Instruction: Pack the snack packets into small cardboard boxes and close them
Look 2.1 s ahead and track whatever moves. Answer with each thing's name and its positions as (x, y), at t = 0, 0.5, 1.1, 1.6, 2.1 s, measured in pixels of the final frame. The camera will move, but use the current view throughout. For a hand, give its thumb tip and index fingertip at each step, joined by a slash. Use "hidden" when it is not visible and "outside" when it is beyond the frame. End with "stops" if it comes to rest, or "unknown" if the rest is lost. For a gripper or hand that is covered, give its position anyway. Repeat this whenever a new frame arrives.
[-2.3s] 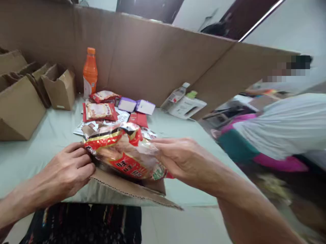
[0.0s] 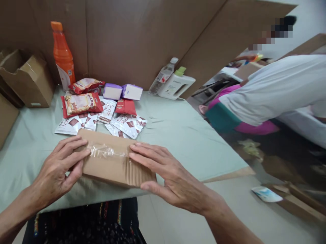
taped small cardboard box: (112, 159) (113, 163) (206, 114) (196, 97) (198, 99)
left hand: (80, 159)/(92, 153) (80, 168)/(93, 159) (133, 161)/(141, 148) (135, 166)/(144, 152) (146, 172)/(141, 156)
right hand: (137, 186)/(125, 158) (132, 192)/(112, 163) (214, 115)/(217, 107) (198, 96)/(206, 91) (140, 121)/(140, 116)

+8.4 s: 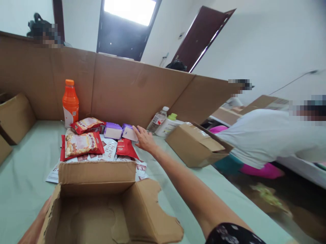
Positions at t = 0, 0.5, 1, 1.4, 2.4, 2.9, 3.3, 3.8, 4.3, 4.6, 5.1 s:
cardboard box with notched flaps: hidden (106, 224) (105, 237) (103, 222) (106, 223) (107, 224) (107, 227) (104, 227) (104, 225) (104, 233) (105, 210)
purple tissue pack: (130, 132) (152, 125) (123, 222) (81, 221) (85, 213) stops
purple tissue pack: (113, 131) (113, 131) (113, 131) (113, 131) (133, 117) (139, 223) (114, 238) (114, 220) (118, 227) stops
right hand: (137, 143)/(133, 127) (156, 134)/(161, 119) (146, 237)/(126, 188) outside/(80, 196) (137, 126)/(140, 110) (168, 228)/(144, 183) (128, 228)/(112, 206) (131, 227)/(112, 207) (187, 225)/(176, 205) outside/(147, 219) (146, 196)/(139, 161)

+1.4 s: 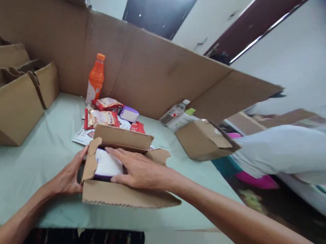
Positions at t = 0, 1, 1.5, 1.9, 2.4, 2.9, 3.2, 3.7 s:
cardboard box with notched flaps: (122, 169) (124, 170) (126, 171) (125, 173) (123, 172) (124, 170) (130, 169) (130, 158)
purple tissue pack: (129, 114) (158, 98) (170, 155) (149, 163) (133, 167) (143, 165) stops
right hand: (112, 183)/(105, 151) (159, 107)/(166, 93) (181, 169)/(172, 139) (152, 165)/(139, 155) (142, 177)/(128, 163) (190, 177)/(184, 165) (178, 191)/(159, 170) (164, 154)/(163, 130)

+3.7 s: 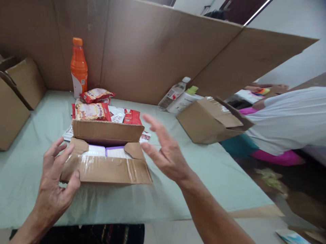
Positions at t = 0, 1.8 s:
cardboard box with notched flaps: (108, 155) (257, 155)
left hand: (75, 167)/(74, 144) (124, 192)/(132, 179)
right hand: (143, 146)/(141, 119) (283, 165)/(294, 156)

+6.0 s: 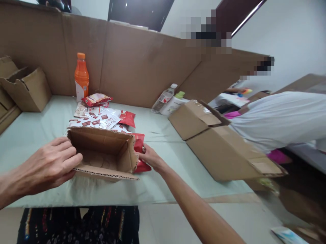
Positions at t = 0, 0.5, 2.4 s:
long cardboard box: (102, 155) (101, 160) (105, 173)
red rice cracker packet: (140, 152) (209, 90) (96, 175)
left hand: (76, 162)/(76, 166) (70, 166)/(73, 174) (68, 188)/(79, 191)
right hand: (131, 150)/(132, 146) (167, 131)/(174, 125) (149, 142)/(140, 137)

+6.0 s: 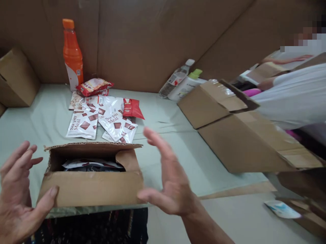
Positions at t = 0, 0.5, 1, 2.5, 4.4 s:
long cardboard box: (93, 176) (93, 176) (233, 188) (197, 111) (197, 111)
right hand: (139, 196)/(151, 139) (116, 201)/(108, 165) (202, 213)/(214, 184) (129, 137)/(128, 130) (120, 139)/(121, 126)

